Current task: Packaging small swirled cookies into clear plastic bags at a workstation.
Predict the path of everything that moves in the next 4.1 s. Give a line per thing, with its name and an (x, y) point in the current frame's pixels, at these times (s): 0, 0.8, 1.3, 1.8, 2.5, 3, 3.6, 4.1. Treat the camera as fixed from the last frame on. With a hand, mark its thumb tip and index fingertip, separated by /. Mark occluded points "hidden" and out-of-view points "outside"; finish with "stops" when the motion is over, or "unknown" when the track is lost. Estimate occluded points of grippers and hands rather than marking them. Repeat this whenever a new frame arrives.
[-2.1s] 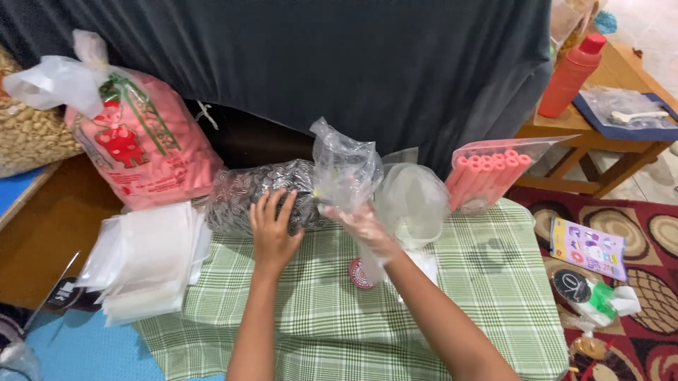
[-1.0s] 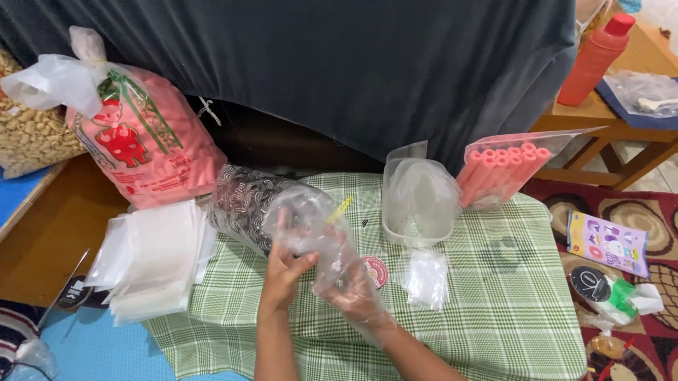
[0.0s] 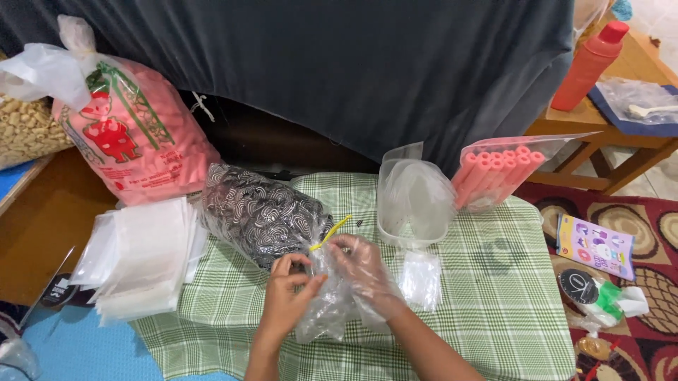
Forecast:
left hand: (325, 277)/(318, 296) (340, 283)/(314, 247) (329, 274)/(315, 249) (312, 261)/(319, 248) (318, 258)/(318, 253) (317, 258)/(319, 254) (306, 263)/(319, 250) (308, 255)/(314, 254)
right hand: (326, 246)/(324, 246) (353, 242)/(333, 239) (330, 250)/(326, 253) (320, 256)/(319, 254) (323, 246)/(319, 245) (329, 240)/(326, 245) (326, 248)/(323, 245) (335, 246)/(329, 244)

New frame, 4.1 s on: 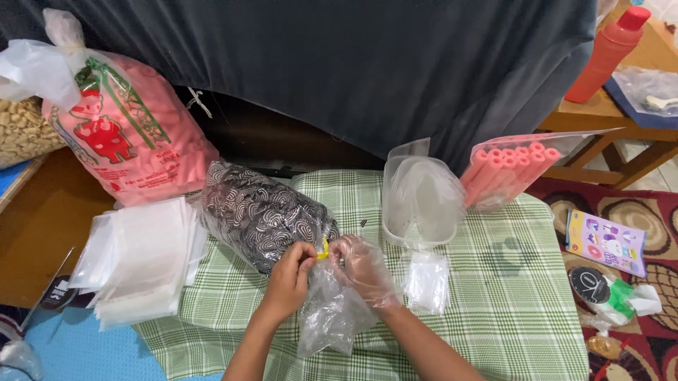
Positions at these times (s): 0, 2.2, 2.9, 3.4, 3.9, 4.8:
yellow tie string: (323, 251) (311, 273) (309, 274) (289, 284) (337, 278) (325, 263)
left hand: (311, 260)/(317, 259) (328, 284)/(315, 277) (324, 287)/(306, 291) (277, 292)/(290, 288) (358, 317)/(345, 303) (322, 283)/(309, 270)
right hand: (339, 250)/(332, 248) (341, 258)/(333, 248) (323, 274)/(320, 270) (323, 297)/(321, 265) (389, 292)/(345, 262) (346, 238)/(341, 246)

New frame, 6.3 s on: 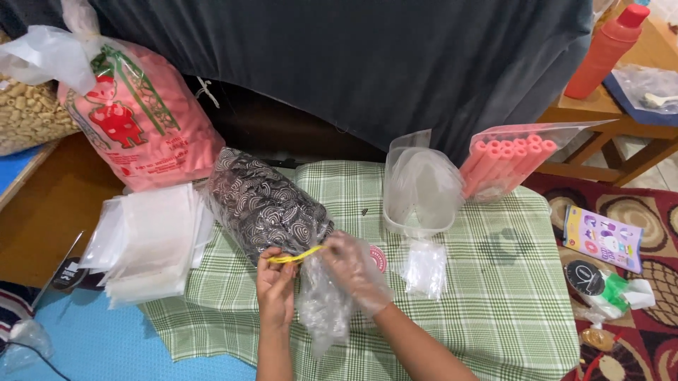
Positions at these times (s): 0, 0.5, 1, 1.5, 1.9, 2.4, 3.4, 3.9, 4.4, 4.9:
yellow tie string: (296, 256) (299, 267) (385, 339) (281, 291) (206, 258) (187, 348) stops
left hand: (293, 266)/(280, 252) (290, 269)/(292, 259) (391, 361)/(375, 319) (247, 318)/(254, 308) (216, 276)/(186, 267) (356, 294)/(298, 257) (297, 299)/(313, 297) (244, 283)/(256, 279) (292, 318)/(298, 295) (236, 285)/(246, 277)
right hand: (324, 247)/(322, 239) (394, 229)/(384, 253) (397, 321)/(400, 323) (413, 279)/(408, 277) (400, 277)/(401, 278) (353, 262)/(339, 261) (346, 234)/(351, 241) (364, 236)/(358, 252) (353, 254)/(350, 237) (347, 275)/(353, 284)

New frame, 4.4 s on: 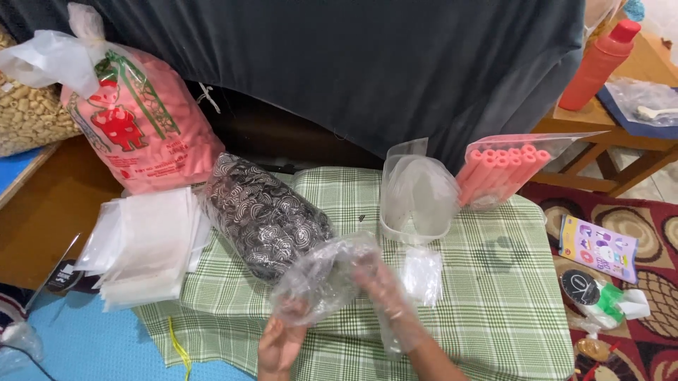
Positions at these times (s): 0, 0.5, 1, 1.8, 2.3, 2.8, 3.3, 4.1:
left hand: (286, 321)/(293, 298) (231, 288)/(242, 280) (291, 292)/(241, 301) (284, 295)/(297, 283) (252, 276)/(269, 272) (253, 296)/(255, 281) (286, 317)/(259, 300) (251, 299)/(257, 297)
right hand: (347, 257)/(345, 241) (341, 278)/(347, 287) (333, 270)/(324, 257) (346, 252)/(333, 247) (351, 273)/(336, 268) (337, 280)/(327, 271) (352, 263)/(347, 266) (328, 269)/(335, 236)

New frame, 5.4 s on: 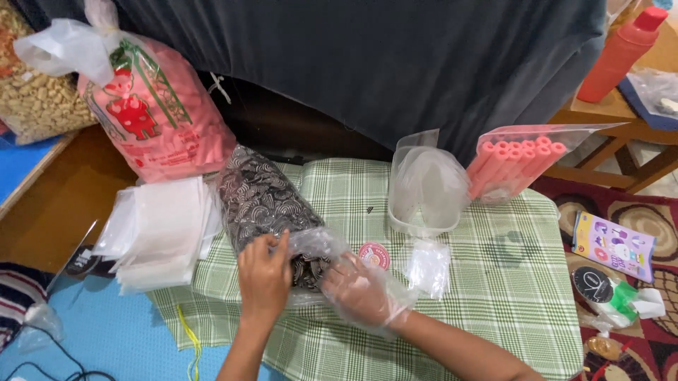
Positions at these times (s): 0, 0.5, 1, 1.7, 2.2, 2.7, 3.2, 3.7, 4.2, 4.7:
clear bag of black-and-white swirled cookies: (271, 214) (273, 213) (274, 212) (276, 215) (309, 192) (327, 182) (348, 178) stops
left hand: (285, 251)/(287, 224) (273, 254)/(252, 241) (268, 280)/(266, 253) (276, 275)/(249, 246) (321, 219)/(292, 191) (348, 201)/(313, 179) (358, 239)/(334, 221) (384, 275)/(382, 238) (374, 263)/(379, 253) (372, 257)/(370, 238)
right hand: (324, 302)/(321, 278) (329, 278)/(327, 250) (323, 223)/(318, 220) (348, 288)/(370, 248) (429, 283)/(431, 267) (482, 287)/(480, 273) (504, 282)/(497, 271) (491, 280)/(487, 273) stops

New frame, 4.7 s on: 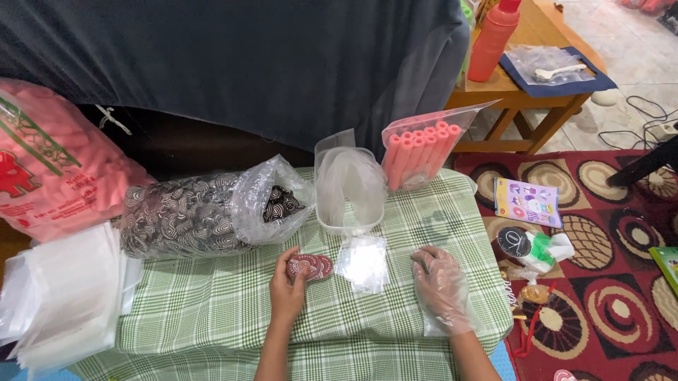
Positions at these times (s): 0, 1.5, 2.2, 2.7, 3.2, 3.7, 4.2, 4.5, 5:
stack of clear plastic pouches: (350, 184) (350, 184) (350, 184) (355, 184) (326, 147) (327, 212) (411, 259) (448, 266) (461, 244)
left hand: (305, 269)/(299, 250) (322, 267)/(313, 255) (353, 163)/(316, 118) (342, 166)/(344, 162) (300, 131)/(298, 121) (307, 213)/(304, 200) (379, 264)/(361, 235) (425, 294)/(397, 255) (388, 316)/(385, 289)
right hand: (415, 264)/(412, 259) (414, 264)/(410, 259) (413, 259)/(411, 251) (372, 232)/(370, 230) (369, 236)/(367, 233) (389, 225)/(372, 217) (429, 252)/(447, 232) (466, 258)/(493, 246) (472, 237)/(479, 222)

